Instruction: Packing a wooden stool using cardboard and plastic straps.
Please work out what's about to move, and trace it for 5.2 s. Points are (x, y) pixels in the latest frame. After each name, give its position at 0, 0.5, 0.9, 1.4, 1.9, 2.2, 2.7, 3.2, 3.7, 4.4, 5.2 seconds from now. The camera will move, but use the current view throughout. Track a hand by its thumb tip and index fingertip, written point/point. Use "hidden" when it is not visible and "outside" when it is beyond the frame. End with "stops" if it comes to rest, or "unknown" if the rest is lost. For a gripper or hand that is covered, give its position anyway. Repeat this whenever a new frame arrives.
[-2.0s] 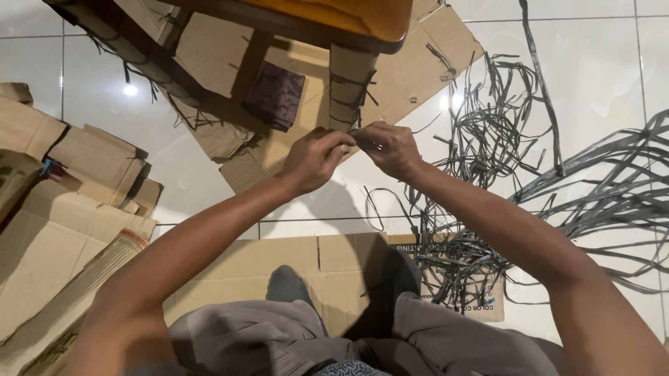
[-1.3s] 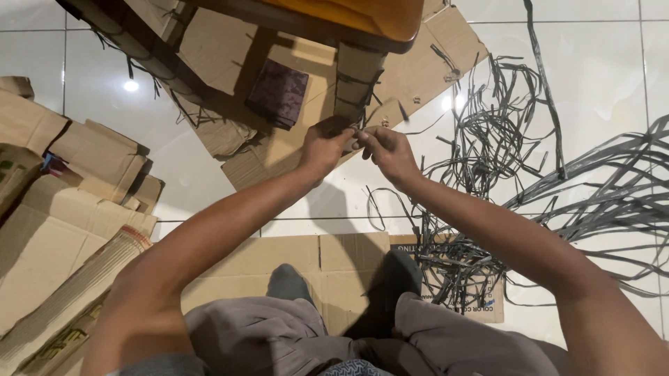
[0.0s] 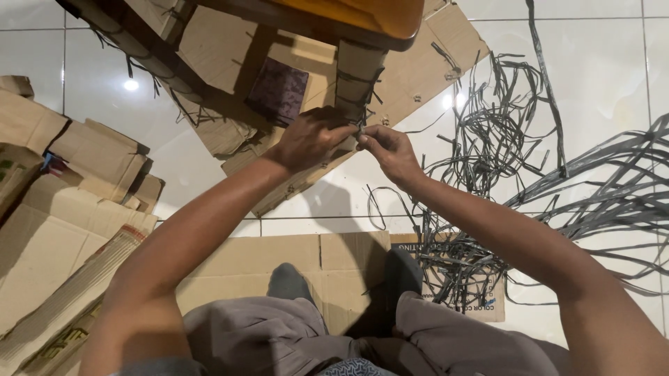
short black plastic strap: (359, 127) (354, 123) (361, 126) (371, 128) (373, 138) (374, 134) (368, 112) stops
short black plastic strap: (435, 120) (435, 120) (435, 120) (435, 120) (435, 120) (435, 120) (435, 120) (438, 129) (419, 168) (396, 147) (378, 107)
left hand: (344, 131)/(351, 131) (340, 122)/(337, 128) (341, 122)/(335, 127) (340, 120)/(331, 125) (349, 152)/(348, 147) (334, 158)/(360, 144) (341, 169)/(358, 153) (347, 181)/(362, 167) (363, 183)/(378, 160) (328, 165)/(326, 155) (336, 120)/(340, 107)
right hand: (362, 138)/(356, 135) (364, 135)/(365, 133) (358, 139)/(357, 141) (353, 145)/(354, 141) (352, 148)/(355, 143) (354, 143)/(357, 144) (429, 145)/(428, 140) (431, 150)/(417, 139) (388, 184)/(386, 179) (412, 139)/(411, 144) (358, 111)/(362, 119)

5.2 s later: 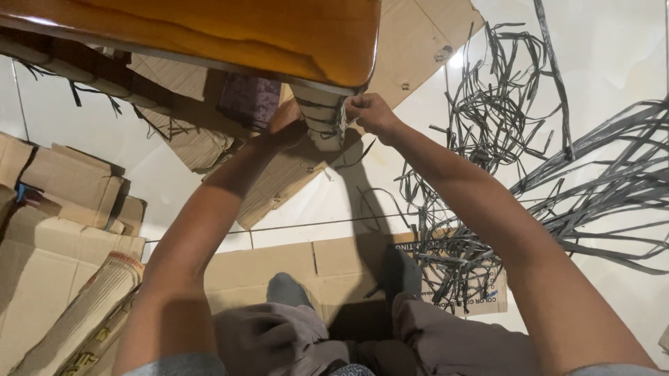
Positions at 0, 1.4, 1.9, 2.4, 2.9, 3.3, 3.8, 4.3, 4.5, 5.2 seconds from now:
short black plastic strap: (340, 120) (327, 150) (325, 158) (329, 151) (320, 146) (323, 149) (322, 149) (320, 149) (323, 148) (325, 146)
left hand: (312, 122)/(320, 104) (329, 143)/(322, 143) (339, 148)/(332, 148) (337, 158)/(337, 156) (332, 152)/(332, 144) (329, 143)/(329, 135) (325, 140)/(320, 140) (323, 140)/(320, 142) (331, 154)/(327, 144) (324, 139)/(318, 149)
right hand: (341, 106)/(345, 115) (339, 151)/(343, 153) (341, 157)/(346, 158) (332, 137)/(330, 142) (340, 141)/(337, 136) (343, 139)/(343, 138) (344, 139)/(345, 131) (347, 142)/(341, 139) (345, 144)/(343, 141) (360, 129)/(361, 128)

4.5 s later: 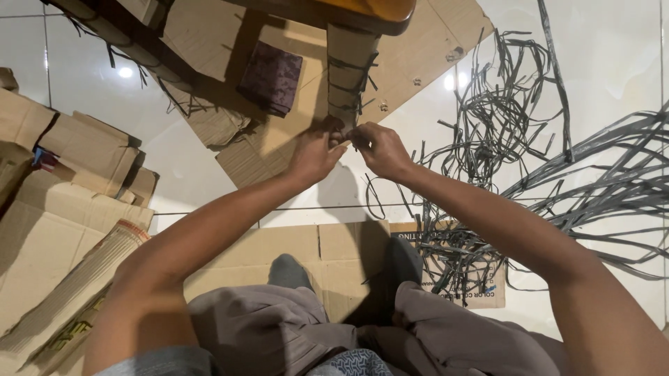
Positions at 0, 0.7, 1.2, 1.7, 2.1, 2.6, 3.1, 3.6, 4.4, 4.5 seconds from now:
left hand: (341, 152)/(337, 142) (335, 136)/(330, 146) (335, 136)/(326, 143) (338, 139)/(329, 149) (338, 136)/(330, 149) (331, 141)/(324, 154) (333, 141)/(325, 149) (344, 143)/(341, 141) (351, 130)/(344, 133) (349, 132)/(345, 135)
right hand: (355, 144)/(353, 140) (371, 130)/(372, 129) (374, 118)/(377, 118) (377, 114)/(376, 111) (372, 108)/(371, 106) (375, 107)/(374, 106) (376, 112)/(376, 110) (357, 132)/(353, 129) stops

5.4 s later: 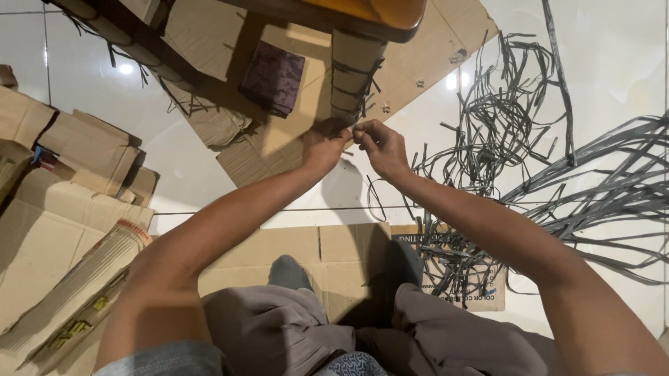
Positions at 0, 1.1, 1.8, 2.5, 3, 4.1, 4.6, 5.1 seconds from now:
short black plastic strap: (351, 129) (352, 128) (351, 125) (343, 116) stops
short black plastic strap: (372, 183) (372, 183) (372, 183) (372, 183) (376, 164) (375, 152) (368, 150) (388, 95)
left hand: (351, 132)/(348, 136) (345, 132)/(333, 146) (339, 143)/(331, 142) (322, 156)/(342, 139) (340, 163)/(342, 158) (342, 164)/(342, 166) (344, 159)/(343, 164) (320, 117)/(318, 111)
right hand: (356, 134)/(354, 131) (367, 132)/(368, 135) (368, 138)/(367, 135) (398, 147)/(394, 141) (387, 171)/(383, 168) (393, 158)/(390, 146) (373, 153)/(375, 156) (430, 91)/(432, 99)

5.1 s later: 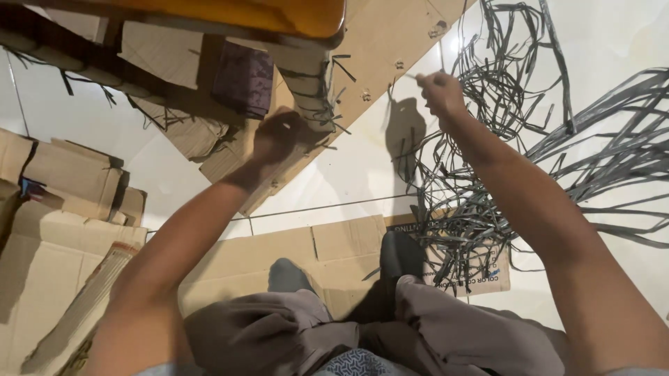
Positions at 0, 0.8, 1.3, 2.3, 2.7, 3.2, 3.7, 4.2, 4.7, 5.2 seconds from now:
short black plastic strap: (361, 96) (351, 105) (353, 106) (335, 112) (327, 120) (331, 114) (331, 107) (325, 129) (322, 133) (324, 139)
left hand: (302, 119)/(300, 113) (309, 115)/(311, 107) (307, 124)/(311, 125) (304, 127)/(303, 131) (316, 138)/(317, 139) (318, 150)/(320, 148) (328, 143)/(328, 144) (331, 144)/(330, 143) (335, 144)/(334, 141) (335, 154)/(336, 147)
right hand: (417, 78)/(420, 86) (339, 112)/(339, 112) (352, 109)/(352, 112) (361, 132)/(363, 130) (351, 144)/(353, 144) (355, 135)/(356, 137) (371, 128)/(372, 133) (340, 158)/(342, 159) (346, 152)/(346, 149) (329, 140)/(333, 139)

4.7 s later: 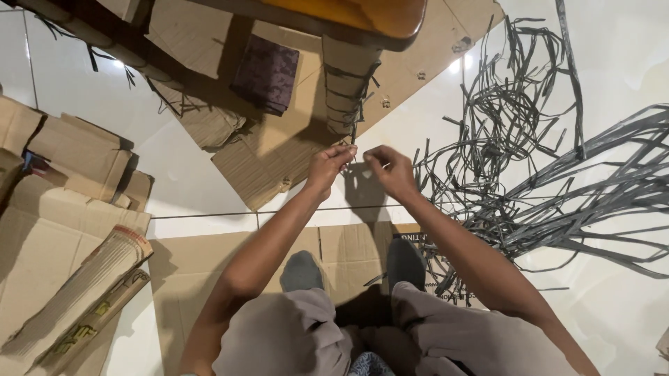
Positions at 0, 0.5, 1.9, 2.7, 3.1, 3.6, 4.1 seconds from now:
left hand: (356, 152)/(354, 148) (353, 161)/(355, 155) (346, 153)/(348, 144) (346, 152)/(346, 150) (337, 141)/(333, 145) stops
right hand: (366, 160)/(366, 157) (352, 148)/(354, 147) (359, 146)/(361, 152) (366, 146)/(365, 141) (376, 129)/(375, 131) (378, 121)/(376, 126) (375, 126)/(374, 126)

